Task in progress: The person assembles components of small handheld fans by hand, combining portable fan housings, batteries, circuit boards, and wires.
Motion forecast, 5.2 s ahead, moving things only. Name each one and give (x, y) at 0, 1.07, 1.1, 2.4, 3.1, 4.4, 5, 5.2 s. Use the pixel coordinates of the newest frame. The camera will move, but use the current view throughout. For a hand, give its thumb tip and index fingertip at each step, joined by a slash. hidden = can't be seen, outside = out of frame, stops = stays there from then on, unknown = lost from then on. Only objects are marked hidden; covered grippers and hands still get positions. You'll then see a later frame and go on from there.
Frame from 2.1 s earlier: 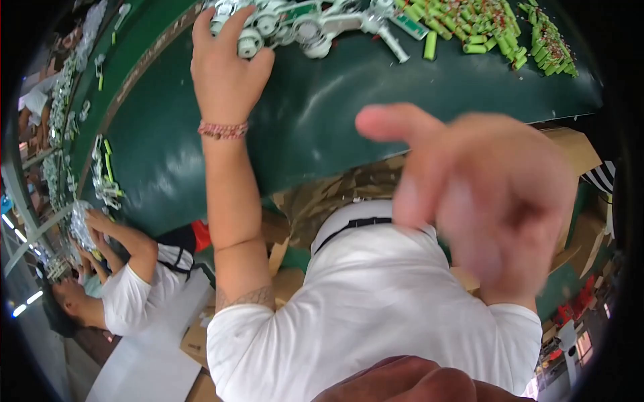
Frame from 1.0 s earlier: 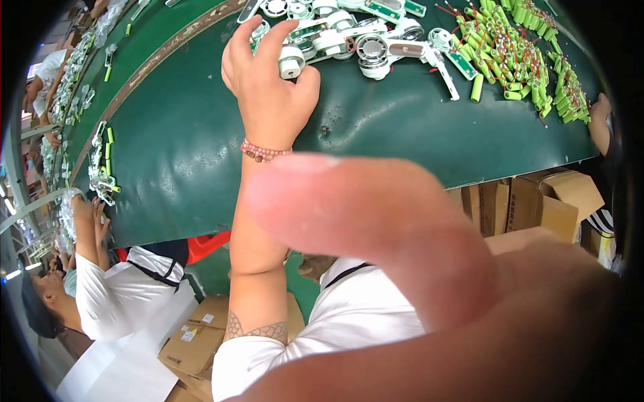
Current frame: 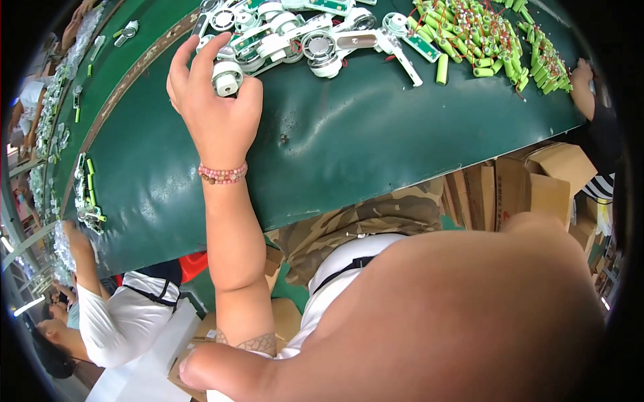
mint fan housing with circuit board: (227, 77) (182, 92) (182, 93) (306, 122) (255, 136) (88, 167) stops
green battery with wires: hidden hidden hidden (368, 129) (344, 188) hidden hidden hidden
mint fan housing with circuit board: hidden hidden hidden (193, 111) (193, 111) (193, 111) (217, 77) (246, 62)
green battery with wires: hidden hidden hidden hidden hidden hidden (431, 78) (401, 95)
left hand: (241, 78)/(231, 40) (238, 66)/(195, 44) (240, 66)/(199, 42) (351, 114)/(358, 96) (286, 71)/(319, 59) (204, 83)/(184, 69) (170, 71)/(192, 55) (210, 65)/(236, 32)
right hand: (403, 210)/(385, 221) (436, 20)/(442, 5) (443, 21)/(447, 7) (378, 114)/(373, 102) (319, 162)/(313, 163) (427, 31)/(426, 23) (455, 47)/(449, 31) (434, 67)/(415, 52)

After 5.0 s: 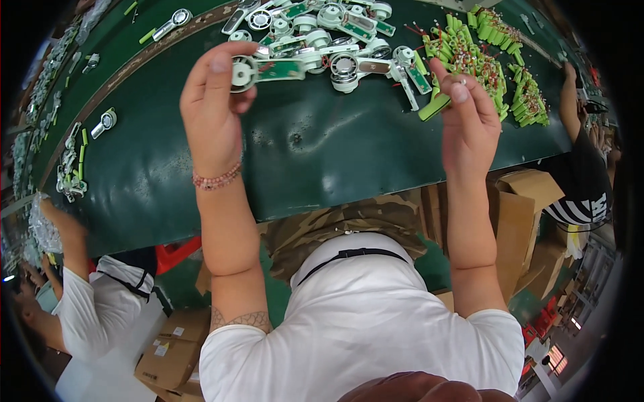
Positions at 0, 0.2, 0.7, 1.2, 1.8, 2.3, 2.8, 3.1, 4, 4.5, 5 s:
mint fan housing with circuit board: (262, 71) (295, 65) (314, 100) (327, 112) (333, 120) (341, 122) (327, 122) (325, 116) (329, 121) (329, 116) (306, 117)
green battery with wires: (434, 108) (410, 118) (356, 172) hidden hidden hidden hidden hidden (357, 143) (353, 146) (329, 181)
left hand: (223, 53)/(242, 45) (269, 59)/(288, 36) (298, 63)/(330, 56) (310, 67)/(350, 75) (324, 71)/(357, 89) (332, 73)/(362, 91) (315, 76)/(352, 89) (307, 68)/(348, 80) (358, 120)/(354, 101) (349, 105)/(350, 107) (281, 68)/(315, 77)
right hand: (457, 87)/(454, 74) (439, 101)/(427, 87) (365, 143)/(355, 145) (323, 158)/(323, 160) (327, 163)/(325, 161) (330, 165)/(331, 165) (320, 171)/(319, 165) (325, 168)/(321, 159) (363, 122)/(359, 113) (368, 122)/(360, 115) (328, 161)/(325, 155)

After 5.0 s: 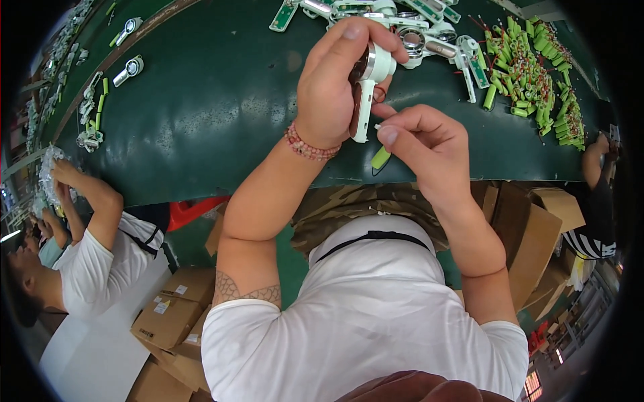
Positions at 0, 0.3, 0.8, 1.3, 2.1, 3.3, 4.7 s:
mint fan housing with circuit board: (370, 84) (371, 91) (373, 99) (378, 110) (360, 98) (370, 109) (351, 106)
green battery with wires: (381, 157) (375, 163) (384, 166) (383, 176) (369, 170) (380, 178) (367, 166)
left hand: (352, 26)/(387, 44) (356, 30)/(392, 50) (368, 31)/(402, 59) (385, 44)/(413, 76) (358, 31)/(396, 59) (383, 38)/(412, 71) (364, 42)/(394, 62)
right hand: (384, 135)/(382, 129) (375, 144)/(373, 137) (378, 149)/(379, 145) (376, 155)/(375, 152) (375, 151)/(366, 140) (378, 155)/(370, 145) (370, 154)/(365, 136)

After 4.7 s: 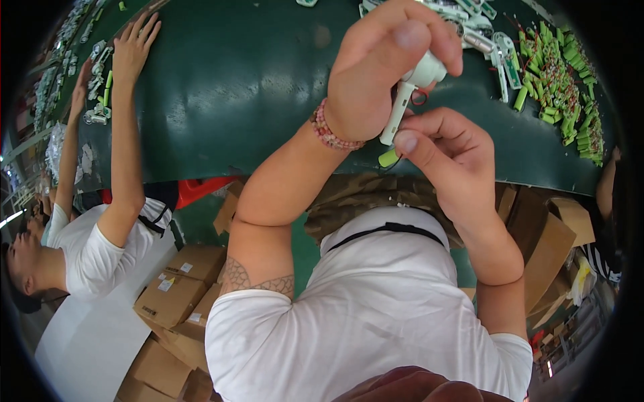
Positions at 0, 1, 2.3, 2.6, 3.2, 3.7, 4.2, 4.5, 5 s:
mint fan housing with circuit board: (413, 88) outside outside outside outside hidden hidden hidden hidden
green battery with wires: (389, 157) outside outside outside outside hidden hidden hidden hidden
mint fan housing with circuit board: hidden outside hidden (514, 6) outside (440, 18) (430, 39) (436, 46) (435, 51)
green battery with wires: hidden hidden hidden hidden (562, 132) (517, 112) (424, 130) stops
left hand: (422, 26)/(446, 52) outside unknown
right hand: (407, 144)/(403, 125) (480, 144)/(479, 139) (467, 155)/(473, 148) (476, 143)/(479, 138) (563, 112)/(563, 108) (527, 116)/(527, 97) (434, 119)/(429, 102) (422, 114)/(419, 100) (421, 115)/(417, 108)

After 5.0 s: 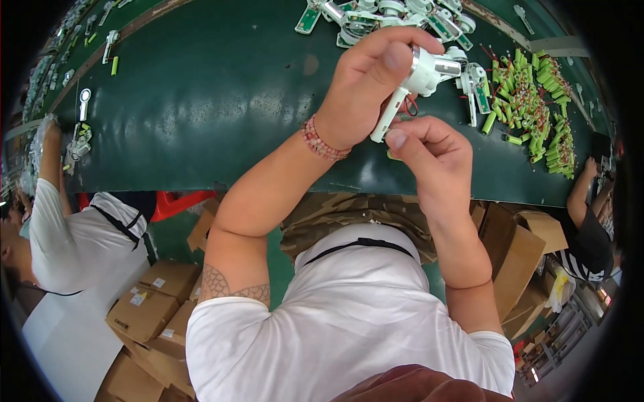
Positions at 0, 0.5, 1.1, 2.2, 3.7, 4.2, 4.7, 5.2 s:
mint fan housing with circuit board: (410, 87) (428, 106) (191, 38) (129, 60) stops
green battery with wires: (392, 155) hidden hidden (155, 37) stops
mint fan housing with circuit board: hidden hidden (364, 64) (376, 34) (393, 113) (403, 122) (378, 110) (192, 11)
green battery with wires: hidden hidden hidden (486, 138) (395, 191) (395, 192) (297, 110) (193, 45)
left hand: (405, 55)/(436, 49) (435, 88)/(453, 76) (243, 2)/outside outside/(353, 6) (392, 44)/(414, 96) (398, 55)/(418, 110) (382, 42)/(397, 85) (365, 32)/(358, 17)
right hand: (394, 138)/(390, 132) (395, 150)/(392, 143) (510, 128)/(517, 120) (495, 136)/(497, 120) (380, 159)/(379, 155) (382, 165)/(379, 159) (377, 153)/(376, 141) (509, 135)/(508, 125)

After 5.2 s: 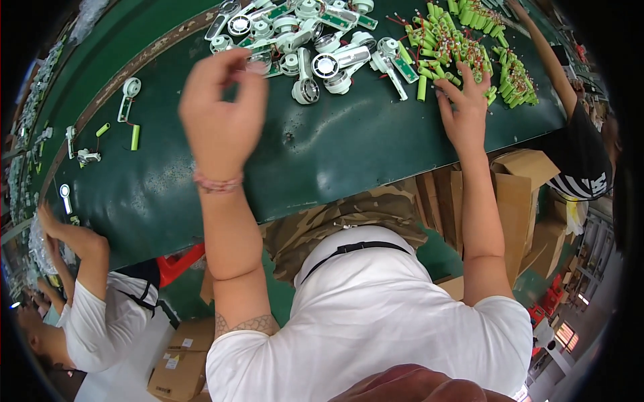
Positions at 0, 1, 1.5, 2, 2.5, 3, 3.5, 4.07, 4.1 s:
mint fan housing with circuit board: hidden (262, 108) (280, 112) (286, 114) (299, 117) (325, 121) (318, 120) (316, 114) (317, 112)
green battery with wires: hidden (393, 137) (377, 144) (362, 151) (347, 158) stops
left hand: (254, 67)/(243, 56) (245, 59)/(247, 70) (252, 68)/(291, 62) (264, 65)/(301, 67) (292, 76)/(321, 80) (311, 91)/(346, 105) (298, 80)/(348, 101) (304, 86)/(344, 96) (301, 85)/(336, 91)
right hand: (449, 91)/(444, 81) (399, 108)/(383, 112) (330, 154)/(324, 139) (329, 158)/(319, 149) (312, 162)/(314, 162) (316, 168)/(316, 168) (321, 169)/(319, 168) (318, 164)/(318, 161) (317, 161)/(315, 154)

